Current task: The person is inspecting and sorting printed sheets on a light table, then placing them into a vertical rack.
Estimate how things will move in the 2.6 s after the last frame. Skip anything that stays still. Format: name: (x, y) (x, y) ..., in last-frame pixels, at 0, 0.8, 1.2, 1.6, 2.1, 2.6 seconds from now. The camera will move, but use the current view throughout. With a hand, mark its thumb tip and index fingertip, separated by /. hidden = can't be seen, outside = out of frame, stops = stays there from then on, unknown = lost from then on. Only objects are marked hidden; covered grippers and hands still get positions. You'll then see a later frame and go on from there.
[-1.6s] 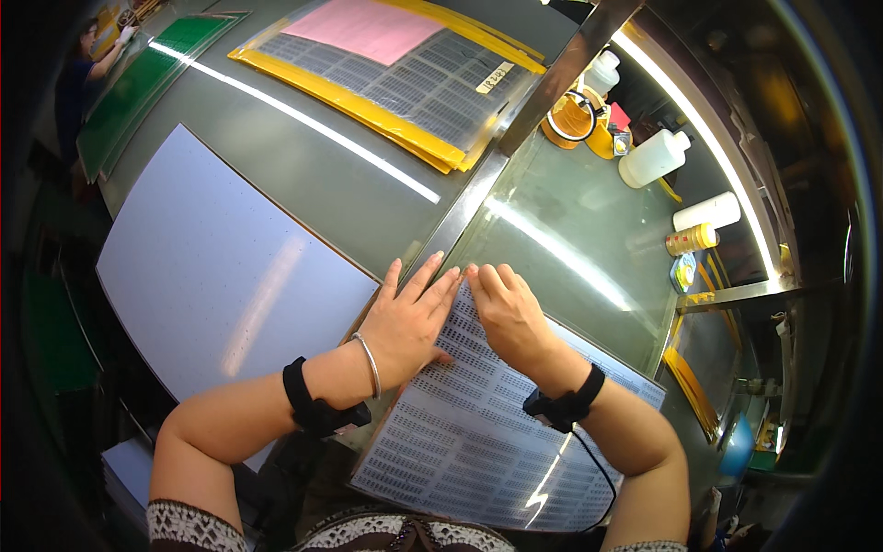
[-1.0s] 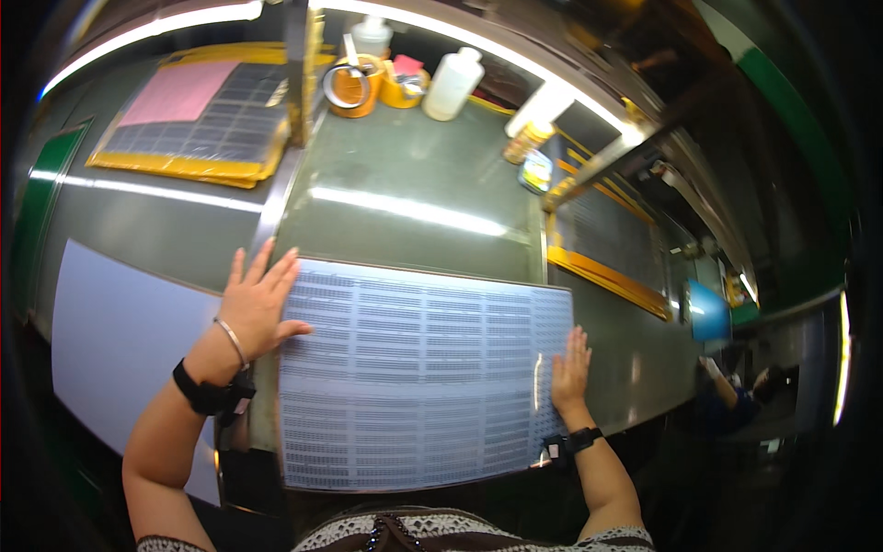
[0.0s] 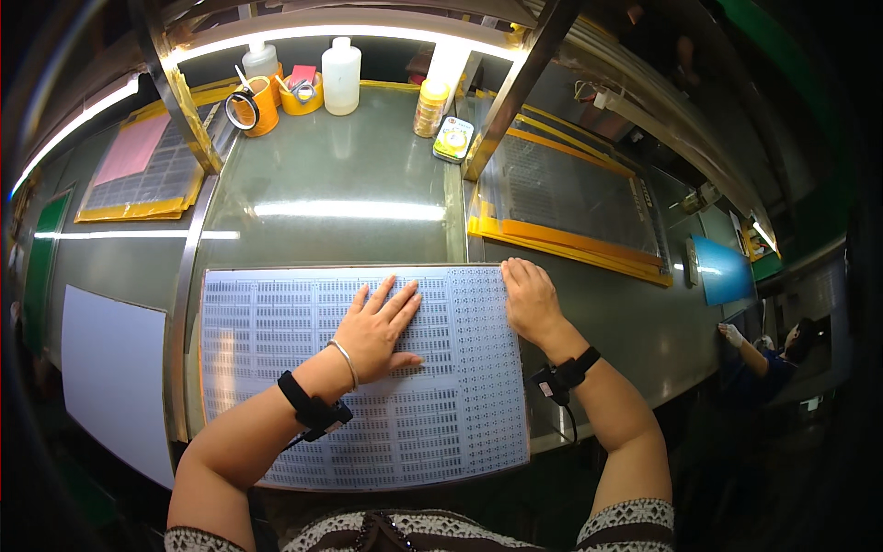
pale blue-white panel with fine printed pattern on one side: (362, 375) (356, 352) (270, 459) (327, 406) (285, 469) (285, 469)
plain pale blue-white panel: (116, 375) (116, 375) (116, 375) (116, 375) (115, 365) (53, 338)
right hand: (509, 289)/(505, 263) (532, 438)/(526, 422) (645, 349)/(652, 316) (554, 232)/(527, 245) (501, 254)/(489, 266) unknown

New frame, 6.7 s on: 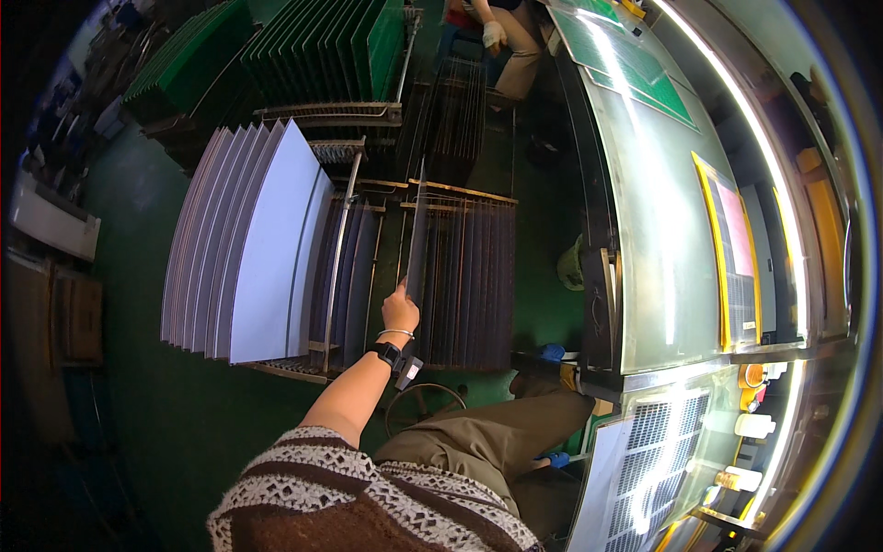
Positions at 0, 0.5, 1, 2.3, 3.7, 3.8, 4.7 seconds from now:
pale blue-white panel with fine printed pattern on one side: (637, 476) (637, 476) (637, 476) (637, 476) (637, 476) (637, 476) (621, 495)
clear film with black grid pattern: (660, 462) (660, 462) (628, 479) (634, 512) (619, 483) (619, 484) (609, 487)
left hand: (406, 297)/(407, 275) (445, 283)/(424, 258) (584, 410)/(564, 417) (715, 375)/(709, 374) (672, 380)/(683, 381) (672, 379)/(682, 381) (670, 393)/(686, 379)

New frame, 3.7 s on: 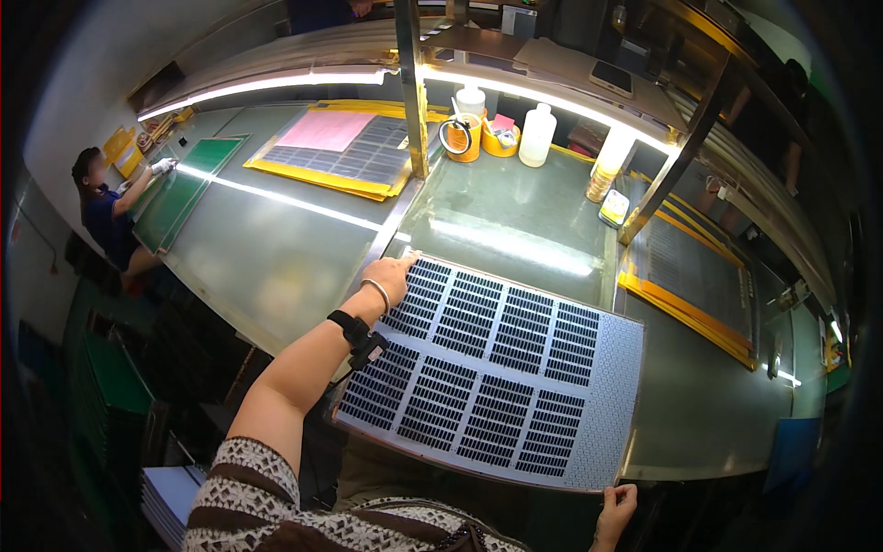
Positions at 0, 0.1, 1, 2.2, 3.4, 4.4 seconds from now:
pale blue-white panel with fine printed pattern on one side: (490, 373) (490, 373) (495, 380) (492, 370) (277, 14) hidden
clear film with black grid pattern: (490, 373) (491, 373) (502, 377) (486, 378) (293, 11) hidden
left hand: (401, 273)/(416, 254) (400, 274)/(418, 254) (412, 281)/(410, 253) (348, 395)/(352, 404) (265, 446)/(272, 446) (317, 468)/(323, 476)
right hand: (610, 489)/(614, 496) (609, 491)/(614, 496) (637, 345)/(639, 321) (616, 468)/(607, 457) outside (352, 334)/(348, 310)

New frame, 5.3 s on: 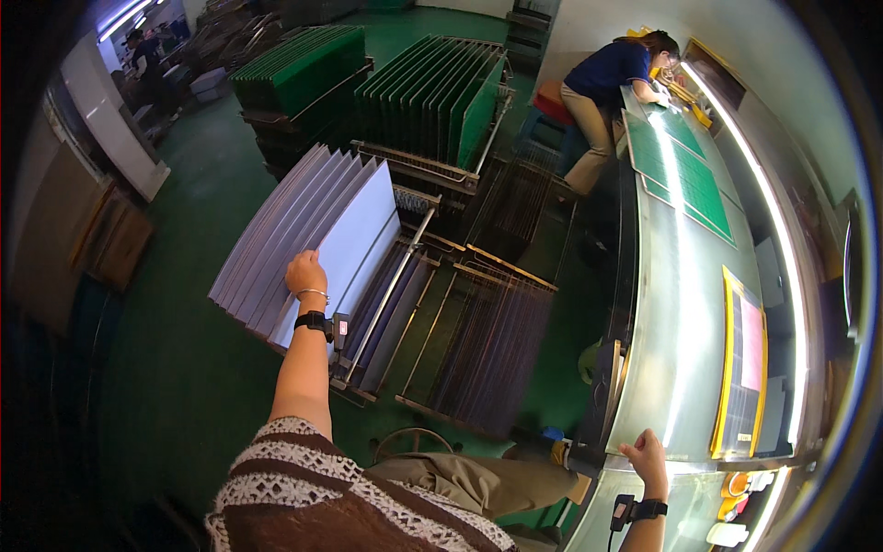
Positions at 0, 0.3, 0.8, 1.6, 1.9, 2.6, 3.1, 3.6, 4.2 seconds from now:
plain pale blue-white panel: (338, 248) (334, 232) (473, 164) (636, 453) outside (592, 545) outside outside outside
left hand: (315, 253)/(312, 256) (303, 222)/(300, 234) (235, 138)/(235, 149) (658, 323)/(650, 326) (673, 526)/(677, 518) (540, 458)/(530, 464) (571, 477)/(561, 478) (578, 471)/(566, 470) (582, 465)/(569, 466)
right hand: (620, 450)/(640, 449) (618, 444)/(638, 444) (573, 409)/(576, 397) (532, 523)/(526, 512) outside outside outside outside outside

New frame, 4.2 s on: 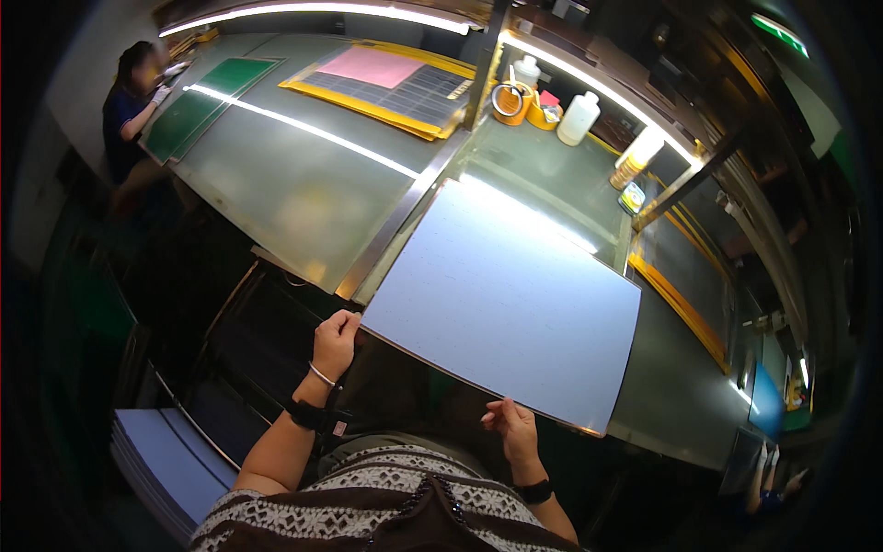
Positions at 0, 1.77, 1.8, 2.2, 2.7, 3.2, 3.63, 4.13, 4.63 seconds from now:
plain pale blue-white panel: (508, 301) (430, 332) stops
left hand: (356, 315)/(356, 326) (287, 475)/(269, 473) (287, 475)/(269, 473) (285, 477)/(267, 475) (285, 478)/(267, 476) (278, 470)/(260, 473) (274, 461)/(252, 462) (382, 394)/(355, 347) (400, 390)/(359, 336)
right hand: (508, 398)/(488, 406) (482, 380)/(479, 381) (483, 380)/(479, 382) (476, 383)/(473, 385) (476, 385)/(472, 386) (469, 386)/(467, 387) (468, 384)/(466, 387) (465, 387)/(461, 388) (474, 383)/(471, 382)

